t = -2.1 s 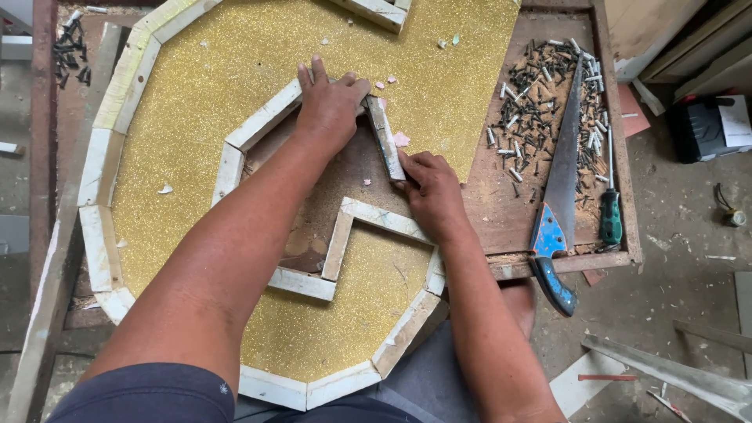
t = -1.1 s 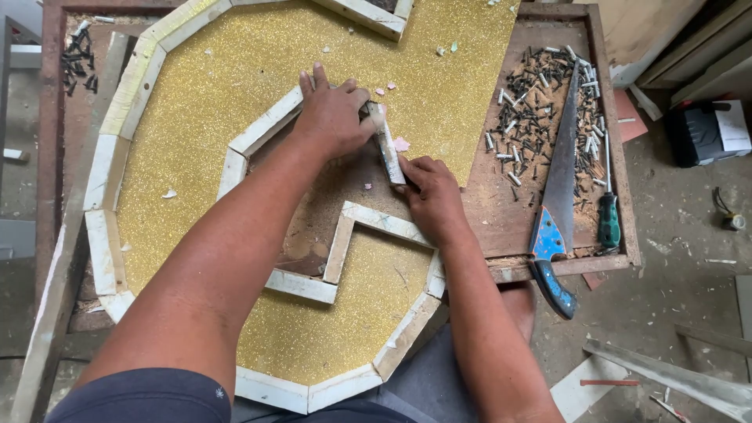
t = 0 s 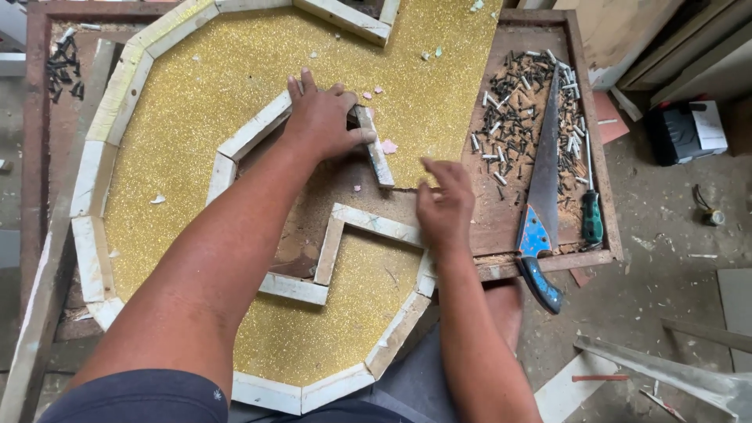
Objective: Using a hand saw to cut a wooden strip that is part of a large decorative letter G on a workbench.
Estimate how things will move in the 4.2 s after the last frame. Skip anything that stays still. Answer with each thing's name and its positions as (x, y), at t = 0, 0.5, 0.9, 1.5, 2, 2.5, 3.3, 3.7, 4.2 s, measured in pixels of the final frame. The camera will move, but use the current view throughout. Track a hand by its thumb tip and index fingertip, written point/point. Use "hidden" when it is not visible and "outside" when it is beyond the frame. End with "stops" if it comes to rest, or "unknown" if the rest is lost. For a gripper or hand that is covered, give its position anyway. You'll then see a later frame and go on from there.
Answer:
right hand: (421, 181)/(420, 160) (378, 232)/(381, 217) (326, 349)/(323, 334) (323, 346)/(322, 333) (323, 346)/(322, 333) (323, 346)/(322, 333) (351, 218)/(370, 170) (342, 214)/(368, 175) (357, 198)/(370, 170)

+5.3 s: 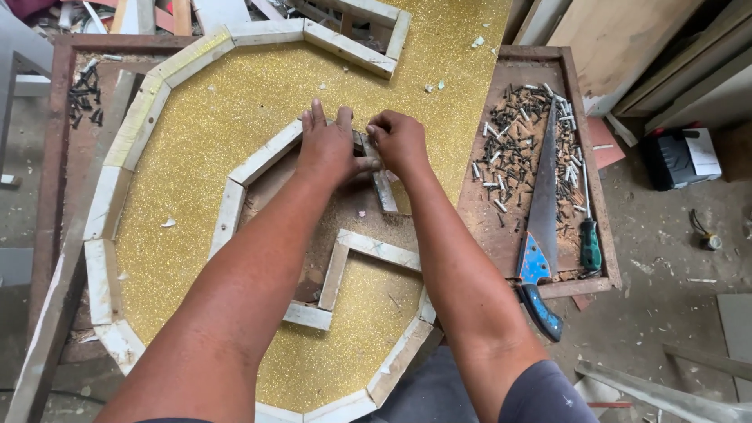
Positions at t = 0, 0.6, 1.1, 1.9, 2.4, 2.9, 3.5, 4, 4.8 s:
left hand: (378, 167)/(346, 123) (378, 166)/(346, 123) (367, 165)/(347, 125) (383, 164)/(348, 117) (383, 164)/(361, 133) stops
right hand: (367, 129)/(367, 127) (372, 123)/(372, 126) (369, 127)/(372, 132) (382, 213)/(395, 187) (379, 214)/(390, 194) (378, 214)/(390, 190) (385, 219)/(393, 199) (381, 217)/(392, 199) (381, 216)/(391, 192)

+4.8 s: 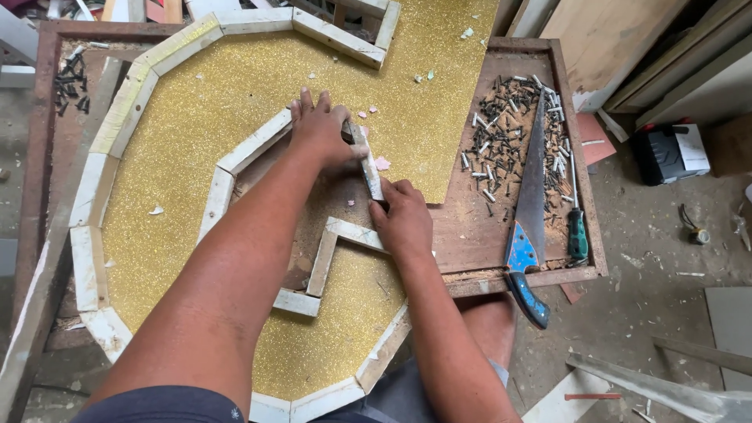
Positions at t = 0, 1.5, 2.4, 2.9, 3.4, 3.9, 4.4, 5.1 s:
long wooden strip: (55, 247) (55, 247) (55, 247) (55, 247) (55, 247) (55, 247) (55, 247) (36, 296)
left hand: (368, 146)/(349, 124) (342, 133)/(349, 124) (343, 133)/(350, 125) (343, 133)/(351, 124) (342, 131)/(338, 117) (345, 131)/(340, 114) (339, 128)/(343, 111) (81, 313)/(31, 286)
right hand: (370, 206)/(380, 183) (370, 207)/(380, 185) (371, 207)/(383, 184) (371, 207)/(382, 183) (371, 207)/(382, 184) (371, 208)/(382, 184) (368, 208)/(385, 181) (476, 351)/(489, 327)

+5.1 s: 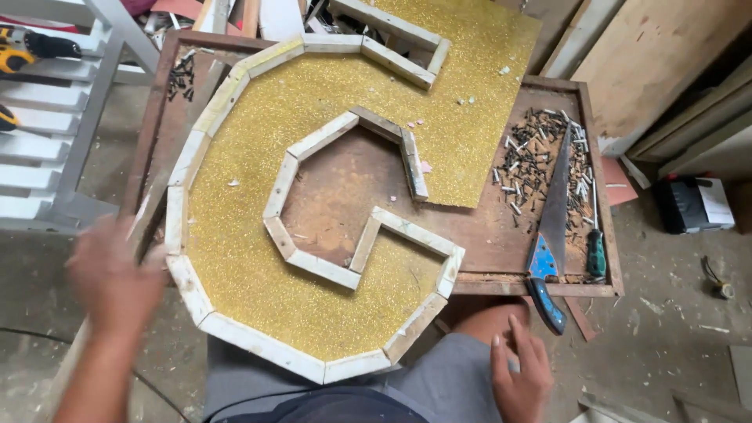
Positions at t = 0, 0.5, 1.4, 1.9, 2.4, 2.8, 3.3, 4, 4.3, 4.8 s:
long wooden strip: (136, 235) (65, 221) (287, 158) (352, 151) (325, 290) (270, 278) (225, 263) (224, 276) (220, 279) (223, 254)
left hand: (171, 252)/(139, 224) (63, 271)/(64, 285) (324, 181)/(320, 188) (385, 201)/(374, 188) (294, 318)/(305, 289) (205, 288)/(205, 264) (160, 280)/(173, 242) (164, 300)/(155, 262) (168, 301)/(154, 267) (166, 251)/(149, 234)
right hand: (496, 337)/(509, 315) (436, 368)/(440, 341) (363, 371)/(370, 316) (389, 369)/(382, 333) (522, 315)/(542, 282) (541, 301)/(543, 268) (499, 288)/(513, 265) (483, 290)/(502, 273) (484, 290)/(505, 266) (489, 298)/(511, 292)

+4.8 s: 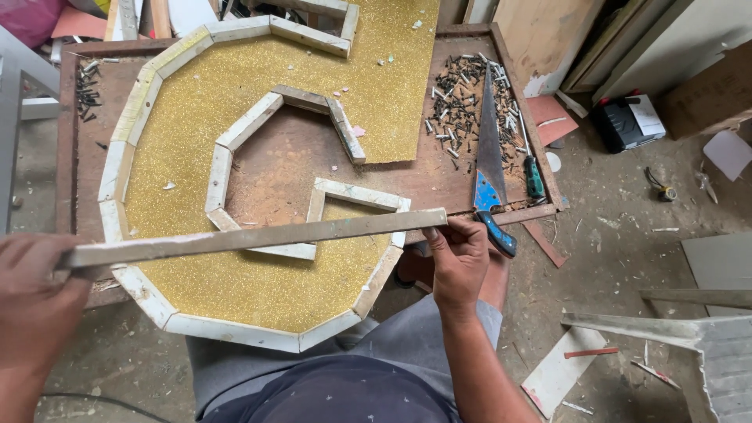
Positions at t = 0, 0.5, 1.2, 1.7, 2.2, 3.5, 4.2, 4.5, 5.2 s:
long wooden strip: (165, 248) (430, 234) (594, 184) (565, 139) (529, 134) (511, 147) (508, 147) stops
left hand: (107, 259)/(85, 246) (266, 173)/(263, 144) (414, 260)/(425, 240) (337, 200)/(335, 182) (384, 176)/(390, 163) (360, 155)/(358, 143) (360, 157)/(359, 144) (359, 155)/(358, 143) (368, 161)/(361, 153)
right hand: (429, 231)/(448, 222) (424, 272)/(461, 191) (613, 166)/(617, 157) (522, 157)/(521, 140) (500, 152)/(506, 128) (487, 153)/(470, 143) stops

